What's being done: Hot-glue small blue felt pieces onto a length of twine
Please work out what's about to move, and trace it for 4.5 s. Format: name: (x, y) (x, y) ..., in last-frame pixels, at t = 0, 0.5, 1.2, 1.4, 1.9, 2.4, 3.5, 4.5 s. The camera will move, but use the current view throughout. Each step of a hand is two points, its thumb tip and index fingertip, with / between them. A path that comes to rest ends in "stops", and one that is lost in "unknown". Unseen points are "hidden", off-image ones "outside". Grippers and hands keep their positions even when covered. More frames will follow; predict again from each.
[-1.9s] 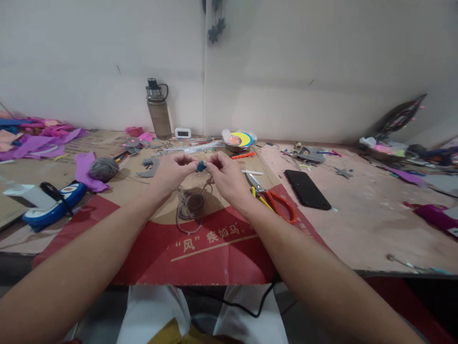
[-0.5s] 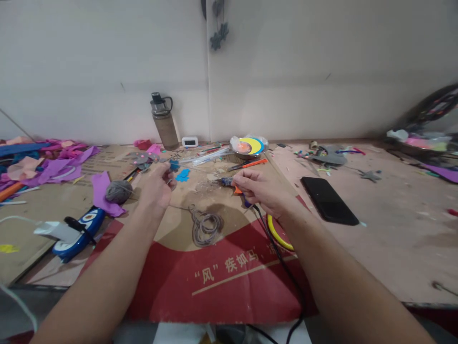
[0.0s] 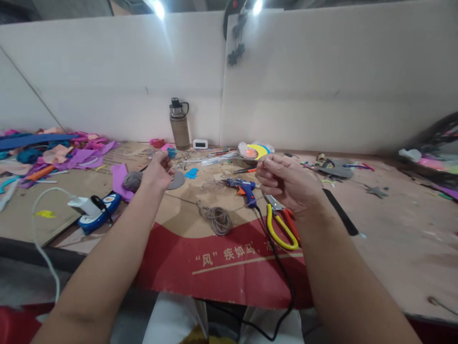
small blue felt star: (171, 153) (209, 170) (222, 177) (225, 177) (227, 182) (225, 184) (220, 186) (224, 185)
left hand: (170, 152)/(165, 157) (206, 169)/(202, 171) (217, 172)/(216, 178) (210, 168)/(215, 176) (207, 169)/(207, 181) (223, 189)/(221, 186) (218, 186)/(219, 184) (222, 185)/(221, 182)
right hand: (262, 160)/(263, 169) (225, 175)/(230, 164) (220, 181)/(223, 182) (224, 181)/(226, 181) (227, 185)/(228, 186) (226, 186)/(227, 177) (222, 187)/(225, 177) (228, 176)/(228, 183)

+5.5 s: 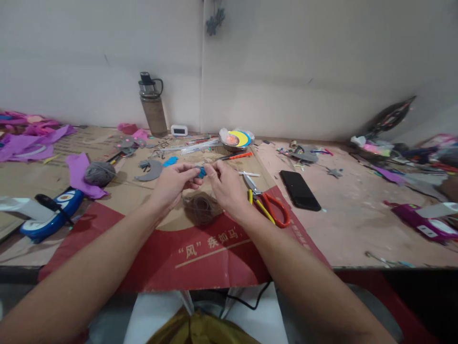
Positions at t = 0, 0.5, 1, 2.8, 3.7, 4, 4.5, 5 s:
small blue felt star: (202, 173) (201, 171) (202, 171) (178, 161) stops
left hand: (203, 170)/(199, 171) (200, 168)/(199, 167) (202, 169)/(198, 168) (177, 157)/(174, 157) (178, 157)/(173, 157) (177, 157)/(173, 156) (178, 157)/(174, 157) (174, 156)/(170, 157)
right hand: (206, 166)/(209, 174) (206, 170)/(209, 176) (206, 170)/(210, 179) (209, 174)/(206, 164) (204, 174)/(201, 161) stops

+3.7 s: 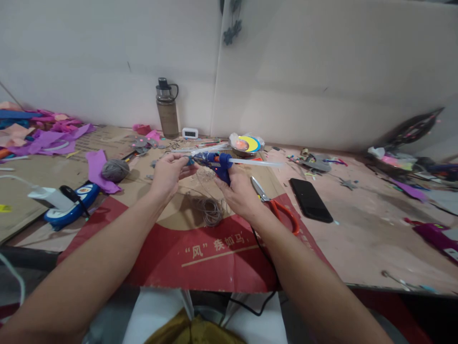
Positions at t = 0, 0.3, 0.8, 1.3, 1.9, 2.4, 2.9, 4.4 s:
blue hot glue gun: (218, 162) (217, 163) (217, 162) (222, 162) (227, 162) (224, 162) (236, 158) (245, 184)
left hand: (190, 158)/(186, 158) (189, 157)/(185, 157) (190, 158)/(186, 158) (186, 157)/(182, 157) (189, 159)/(186, 159) (191, 158)/(187, 158) (187, 156)/(184, 156) (199, 159)/(195, 158)

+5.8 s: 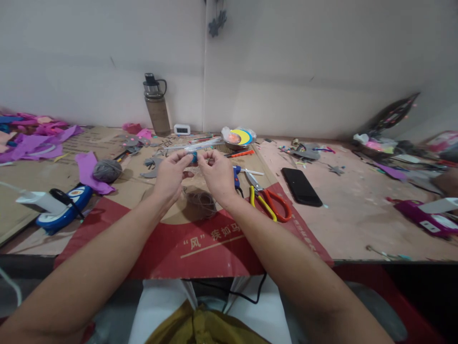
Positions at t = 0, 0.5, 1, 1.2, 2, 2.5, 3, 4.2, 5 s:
small blue felt star: (195, 158) (198, 158) (195, 157) (191, 157) (197, 165) (197, 165) (196, 166) (199, 166) (196, 164)
left hand: (195, 156)/(193, 157) (199, 158)/(198, 156) (197, 158)/(193, 159) (195, 157)/(189, 159) (201, 166)/(200, 169) (198, 169)/(198, 172) (197, 169)/(198, 171) (204, 172)/(203, 173) (198, 162)/(194, 164)
right hand: (199, 154)/(199, 160) (201, 155)/(199, 158) (199, 157)/(198, 159) (200, 160)/(200, 159) (203, 157)/(201, 160) (200, 157)/(203, 163) (204, 163)/(203, 165) (203, 164)/(205, 165) (200, 162)/(202, 164)

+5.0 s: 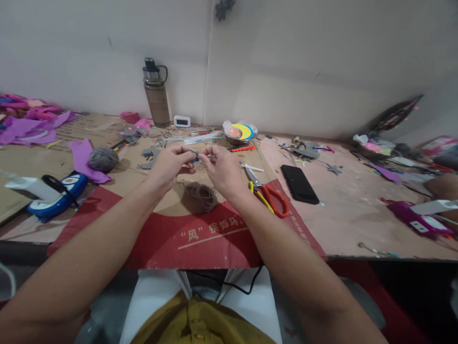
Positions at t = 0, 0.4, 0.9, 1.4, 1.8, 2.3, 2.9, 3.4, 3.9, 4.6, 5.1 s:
small blue felt star: (195, 156) (197, 156) (199, 158) (196, 161) (196, 157) (197, 157) (196, 159) (200, 160) (200, 164) (196, 158) (187, 148)
left hand: (198, 154)/(194, 156) (201, 155)/(196, 155) (203, 157)/(199, 155) (199, 154)/(195, 158) (197, 153)/(193, 155) (199, 154)/(195, 156) (198, 153)/(194, 158) (195, 149)/(199, 155) (202, 159)/(200, 163) (196, 152)/(193, 157) (186, 145)/(184, 147)
right hand: (200, 154)/(201, 157) (200, 153)/(202, 161) (203, 154)/(204, 160) (202, 156)/(202, 157) (200, 157)/(202, 161) (201, 155)/(204, 160) (198, 155)/(200, 158) (205, 156)/(206, 160) (203, 162)/(205, 163) (202, 158)/(204, 161) (197, 162)/(194, 167)

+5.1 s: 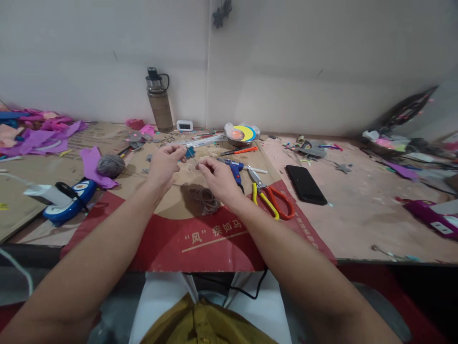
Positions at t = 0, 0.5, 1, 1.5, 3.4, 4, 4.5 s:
small blue felt star: (190, 152) (181, 147) (147, 133) (146, 135) (182, 152) stops
blue hot glue gun: (233, 169) (233, 169) (233, 169) (233, 169) (214, 151) (211, 156) (210, 157)
left hand: (188, 149)/(186, 152) (179, 143)/(175, 146) (146, 133)/(139, 134) (145, 134)/(137, 137) (179, 149)/(176, 154) (182, 149)/(180, 154) (183, 149)/(180, 153)
right hand: (200, 165)/(197, 171) (191, 179)/(188, 186) (193, 188)/(189, 193) (212, 180)/(209, 196) (212, 166)/(209, 165) (210, 168)/(208, 157) (210, 168)/(207, 156)

